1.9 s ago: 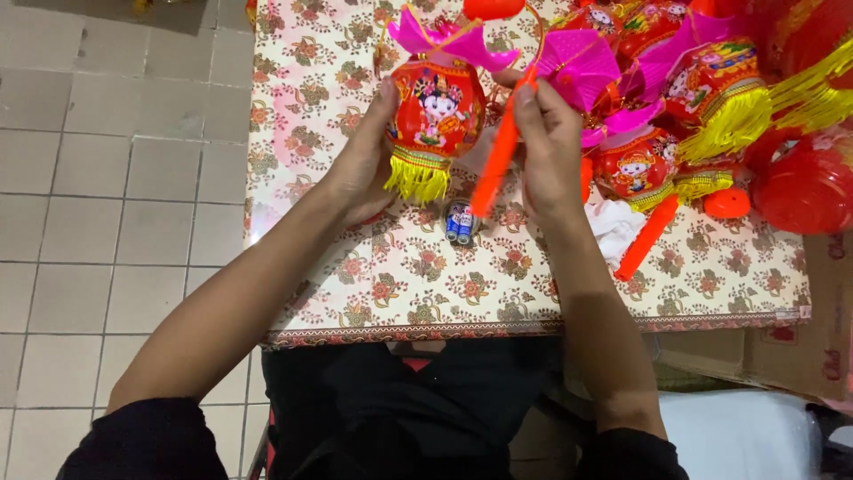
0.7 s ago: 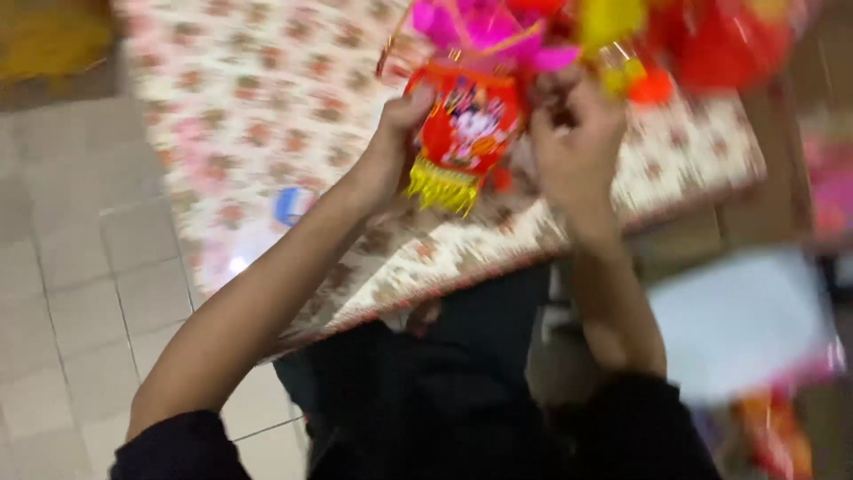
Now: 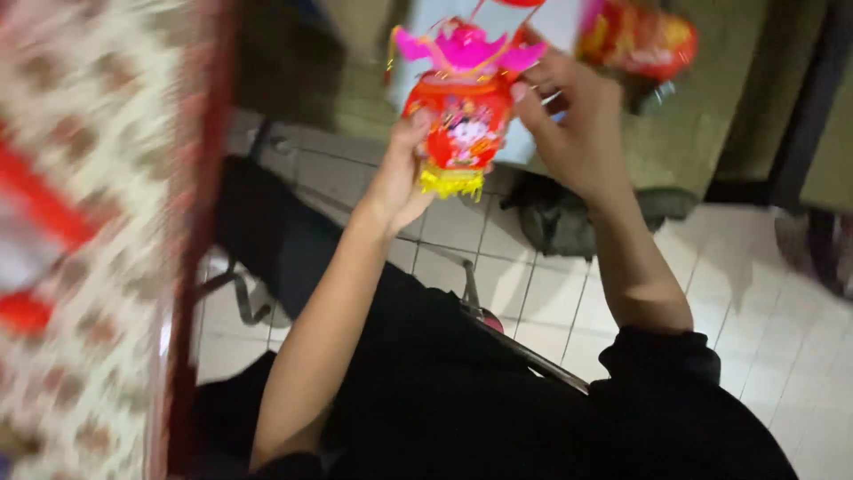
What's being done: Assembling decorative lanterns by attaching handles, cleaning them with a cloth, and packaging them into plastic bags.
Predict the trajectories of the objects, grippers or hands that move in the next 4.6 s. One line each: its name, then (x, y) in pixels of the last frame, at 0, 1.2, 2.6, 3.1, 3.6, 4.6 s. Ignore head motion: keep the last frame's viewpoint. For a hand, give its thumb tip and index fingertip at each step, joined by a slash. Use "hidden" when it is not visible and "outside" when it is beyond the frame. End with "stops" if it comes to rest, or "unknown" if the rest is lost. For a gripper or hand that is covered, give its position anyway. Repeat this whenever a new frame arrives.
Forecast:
red lantern with pink top and yellow fringe: (460, 117) (432, 126) outside outside outside outside
clear plastic bag: (493, 40) (504, 78) outside (158, 157) (3, 232) (1, 199)
left hand: (427, 117)/(474, 99) (420, 120)/(437, 115) outside outside outside outside
right hand: (515, 89)/(517, 86) (486, 114)/(482, 108) outside outside outside (134, 376)/(127, 367)

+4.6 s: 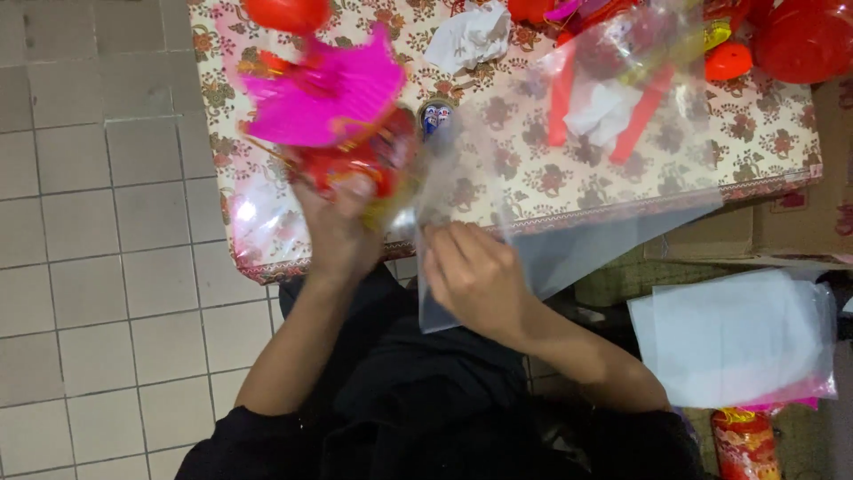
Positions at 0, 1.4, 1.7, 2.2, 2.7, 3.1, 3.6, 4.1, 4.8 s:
red lantern with pink top and yellow fringe: (349, 144) (399, 256) (407, 191) (431, 154) (473, 208) (513, 251) (552, 262) (580, 296) (555, 317)
clear plastic bag: (566, 167) (555, 182) (577, 157) (591, 170) (529, 253) (547, 271) (595, 228) (613, 222) (595, 227)
left hand: (357, 174)/(303, 120) (406, 298)/(416, 189) (432, 217)/(387, 114) (458, 192)/(425, 113) (490, 253)/(482, 165) (518, 301)/(507, 208) (571, 284)/(575, 199) (468, 190)/(451, 156) (483, 132)/(417, 144)
right hand: (420, 244)/(426, 237) (423, 186)/(440, 182) (454, 172)/(455, 136) (452, 189)/(441, 158) (481, 177)/(544, 66) (543, 148)/(549, 168) (799, 154)/(677, 125) outside/(780, 133) outside/(752, 142)

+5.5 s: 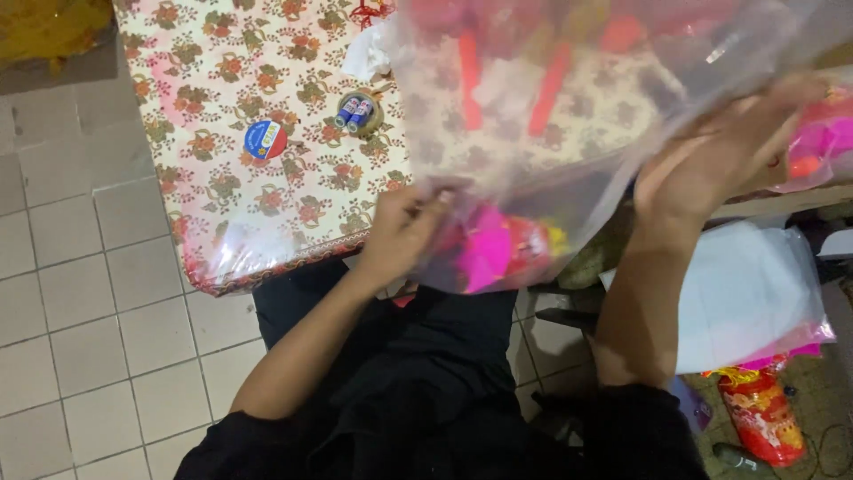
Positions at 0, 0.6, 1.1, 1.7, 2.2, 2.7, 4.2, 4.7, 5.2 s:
red lantern with pink top and yellow fringe: (516, 249) (441, 254) (454, 250) (462, 213) (459, 223) (512, 170) outside outside outside
clear plastic bag: (533, 140) (477, 146) (447, 187) (451, 182) (453, 177) (514, 132) outside (813, 103) (835, 98)
left hand: (448, 195)/(454, 203) (354, 177)/(324, 102) (315, 180)/(359, 168) (318, 161)/(308, 129) (300, 101)/(301, 94) (443, 215)/(402, 68) outside (831, 155)/(812, 122) (810, 161)/(852, 110)
right hand: (787, 116)/(800, 46) (550, 172)/(582, 137) (588, 190)/(607, 143) (606, 155)/(637, 111) (631, 160)/(620, 105) (592, 158)/(635, 112) unknown

